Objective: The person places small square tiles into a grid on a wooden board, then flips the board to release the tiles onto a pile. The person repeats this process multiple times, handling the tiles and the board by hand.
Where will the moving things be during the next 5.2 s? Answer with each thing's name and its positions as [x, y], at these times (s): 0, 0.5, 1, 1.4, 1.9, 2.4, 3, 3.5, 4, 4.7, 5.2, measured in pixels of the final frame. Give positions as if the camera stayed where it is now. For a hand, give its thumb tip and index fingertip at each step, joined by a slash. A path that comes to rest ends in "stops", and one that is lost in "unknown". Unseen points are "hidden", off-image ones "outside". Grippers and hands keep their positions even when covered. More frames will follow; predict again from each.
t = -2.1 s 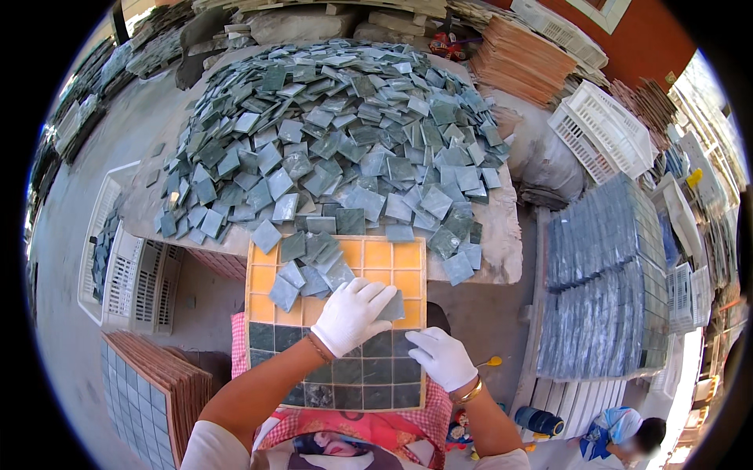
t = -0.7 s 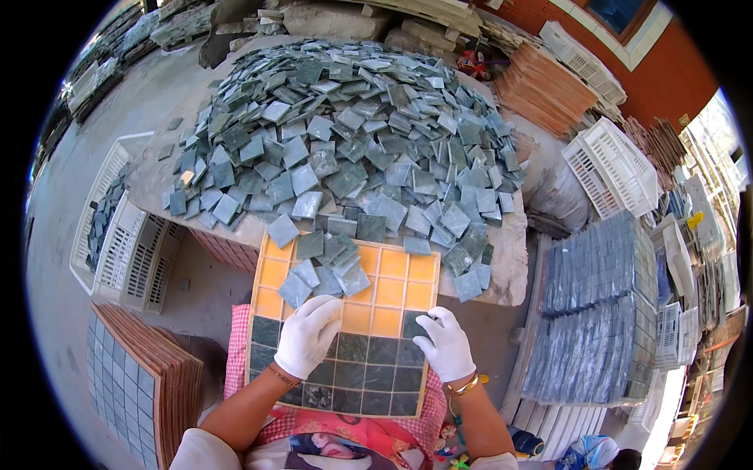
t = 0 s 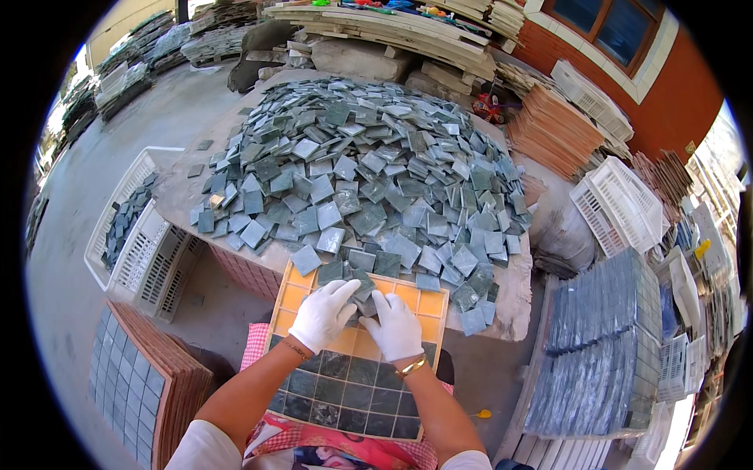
green square tile: [368, 305] [412, 326] [399, 344] [397, 350] stops
green square tile: hidden hidden [349, 290] [350, 318] [351, 347] [352, 340] [345, 339] [351, 337] [351, 342] hidden hidden
green square tile: hidden hidden hidden hidden hidden [344, 294] [373, 336] [375, 338] [372, 347] hidden hidden
green square tile: hidden hidden hidden hidden hidden hidden [310, 290] [310, 290] [310, 290] [310, 290] [330, 314]
left hand: [350, 306]/[356, 280] [371, 300]/[374, 291] [337, 289]/[339, 264] [333, 324]/[337, 306] [346, 365]/[351, 334] [342, 347]/[349, 331] [341, 348]/[343, 323] [341, 356]/[345, 340] [341, 356]/[345, 333] [342, 375]/[352, 347] [296, 317]/[300, 286]
right hand: [364, 318]/[377, 298] [426, 325]/[419, 308] [404, 340]/[400, 329] [409, 334]/[412, 315] [358, 328]/[371, 300] [343, 287]/[360, 291] [381, 343]/[383, 323] [386, 342]/[388, 326] [384, 352]/[380, 333] [333, 325]/[339, 298] [336, 331]/[332, 297]

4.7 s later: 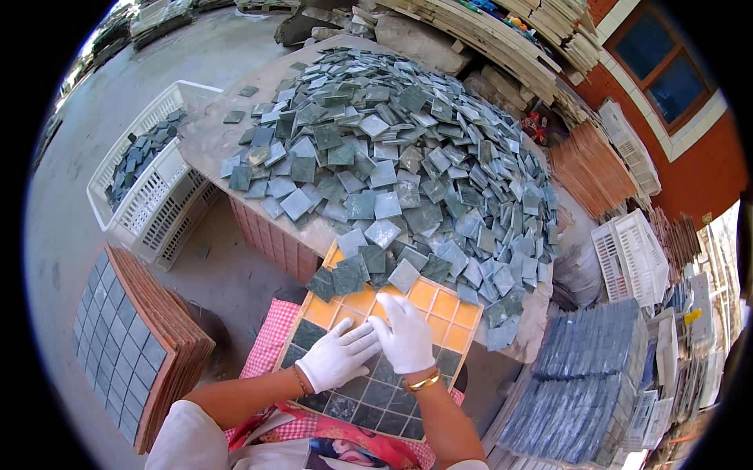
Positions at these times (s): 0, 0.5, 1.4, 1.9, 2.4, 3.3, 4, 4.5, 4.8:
green square tile: [322, 283] [334, 289] [327, 314] hidden hidden [337, 283] stops
green square tile: [348, 277] [367, 308] [348, 289] [342, 289] hidden hidden hidden [362, 296] [362, 296]
green square tile: hidden hidden hidden hidden [369, 278] [402, 275] [393, 312] [389, 307] [387, 309]
left hand: [363, 369]/[381, 344] [326, 302]/[339, 271] [317, 321]/[327, 303] [325, 299]/[336, 271] [331, 321]/[337, 285] [358, 336]/[364, 301] [355, 313]/[367, 283] [351, 368]/[357, 324] [347, 333]/[360, 301]
right hand: [369, 320]/[382, 294] [368, 325]/[372, 290] [339, 302]/[365, 280] [347, 302]/[349, 284] [361, 297]/[379, 266] [391, 285]/[413, 262] [385, 326]/[399, 297] [395, 304]/[396, 294] [379, 322]/[389, 302]

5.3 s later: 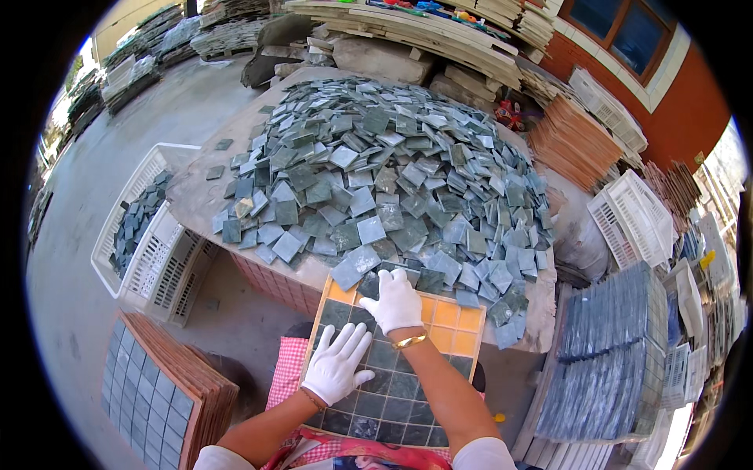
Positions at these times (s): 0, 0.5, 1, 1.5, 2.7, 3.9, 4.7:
dark square tile: [372, 286] [419, 330] stops
green square tile: hidden [431, 282] [428, 281] [449, 319] [440, 340] stops
left hand: [373, 375]/[367, 335] [371, 375]/[368, 336] [422, 367]/[418, 327] [406, 417]/[408, 379] [393, 286]/[402, 261] [389, 278]/[397, 271] [417, 309]/[417, 309]
right hand: [363, 301]/[384, 282] [417, 346]/[421, 318] [429, 302]/[434, 280] [454, 315]/[456, 306] [437, 286]/[450, 267] [458, 347]/[459, 328] [472, 311]/[470, 302]

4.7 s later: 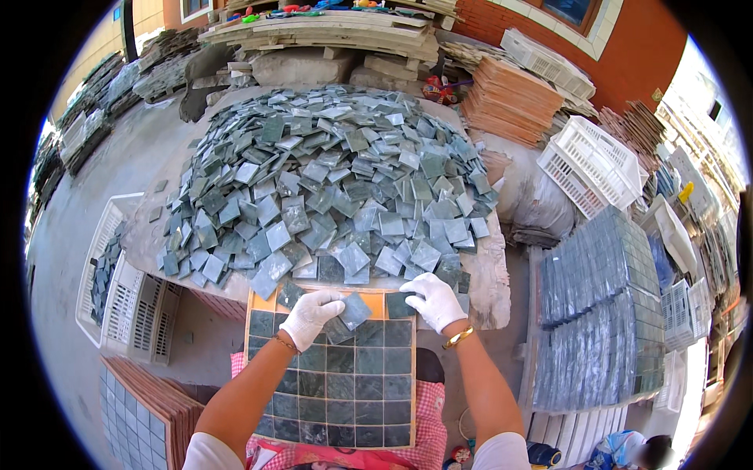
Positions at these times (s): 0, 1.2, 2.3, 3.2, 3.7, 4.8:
white-speckled green tile: [291, 295] [291, 295] [291, 295] [291, 295] [319, 292] [309, 305]
left hand: [342, 306]/[346, 306] [311, 342]/[313, 324] [277, 358]/[275, 342] [290, 381]/[284, 359] [291, 380]/[284, 363] [279, 319]/[263, 294]
right hand: [408, 297]/[405, 288] [379, 321]/[381, 306] [362, 285]/[356, 280] [318, 316]/[318, 281] [336, 301]/[334, 274] [297, 262]/[294, 243]

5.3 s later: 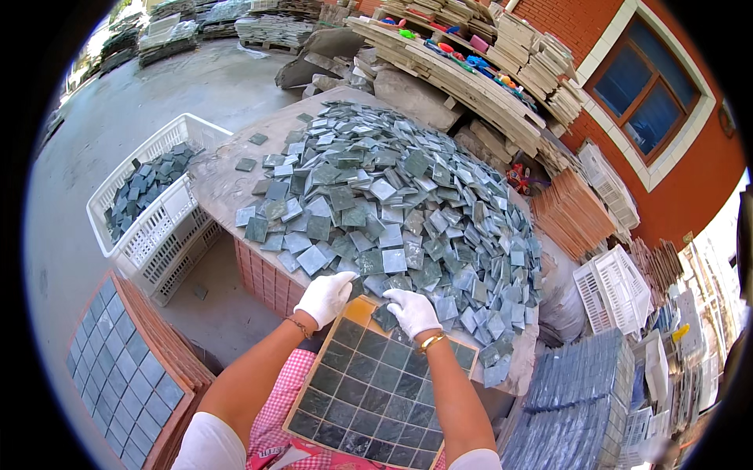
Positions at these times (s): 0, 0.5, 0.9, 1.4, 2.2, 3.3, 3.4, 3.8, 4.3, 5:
dark square tile: [395, 354] [395, 354] [395, 354] [395, 354] hidden [391, 356] [388, 355] [374, 338] [366, 344] hidden
green square tile: hidden hidden hidden hidden hidden [464, 422] [463, 420] [449, 410] [435, 376] [412, 363]
white-speckled green tile: [386, 317] [382, 321] [391, 325] [402, 330] stops
left hand: [351, 287]/[355, 279] [357, 301]/[360, 294] [358, 324]/[368, 300] [359, 328]/[370, 300] [353, 386]/[354, 346] [407, 361]/[414, 352] [406, 360]/[413, 351] [397, 339]/[400, 333] [382, 350]/[390, 337] [382, 392]/[390, 359]
right hand: [390, 304]/[386, 297] [385, 316]/[390, 301] [380, 331]/[381, 317] [422, 357]/[423, 344] [399, 361]/[400, 353] [472, 418]/[468, 414] [471, 416]/[466, 412] [455, 409]/[453, 402] [441, 380]/[441, 370] [416, 372]/[420, 355]

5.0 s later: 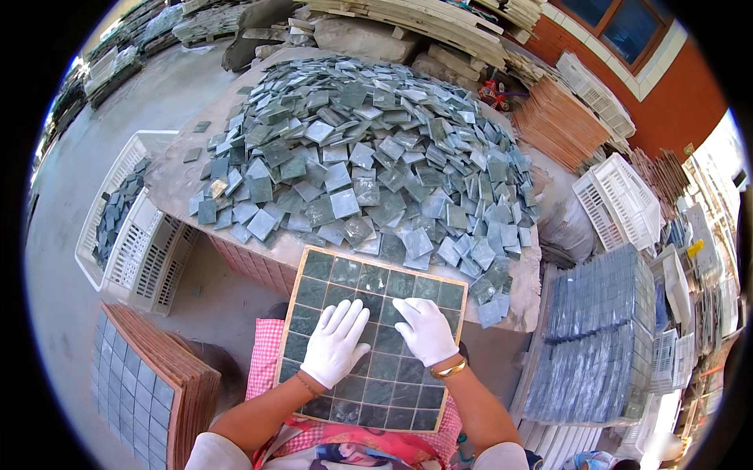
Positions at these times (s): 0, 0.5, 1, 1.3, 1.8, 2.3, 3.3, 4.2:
left hand: [368, 351]/[367, 313] [384, 302]/[386, 266] [285, 368]/[276, 339] [283, 381]/[265, 349] [338, 329]/[335, 293] [307, 398]/[298, 364] [264, 316]/[277, 297] [267, 305]/[263, 297]
right hand: [401, 322]/[401, 301] [436, 313]/[451, 289] [299, 419]/[288, 376] [403, 378]/[423, 346] [460, 393]/[469, 379] [389, 417]/[399, 387] [281, 411]/[267, 378] [434, 340]/[464, 315]

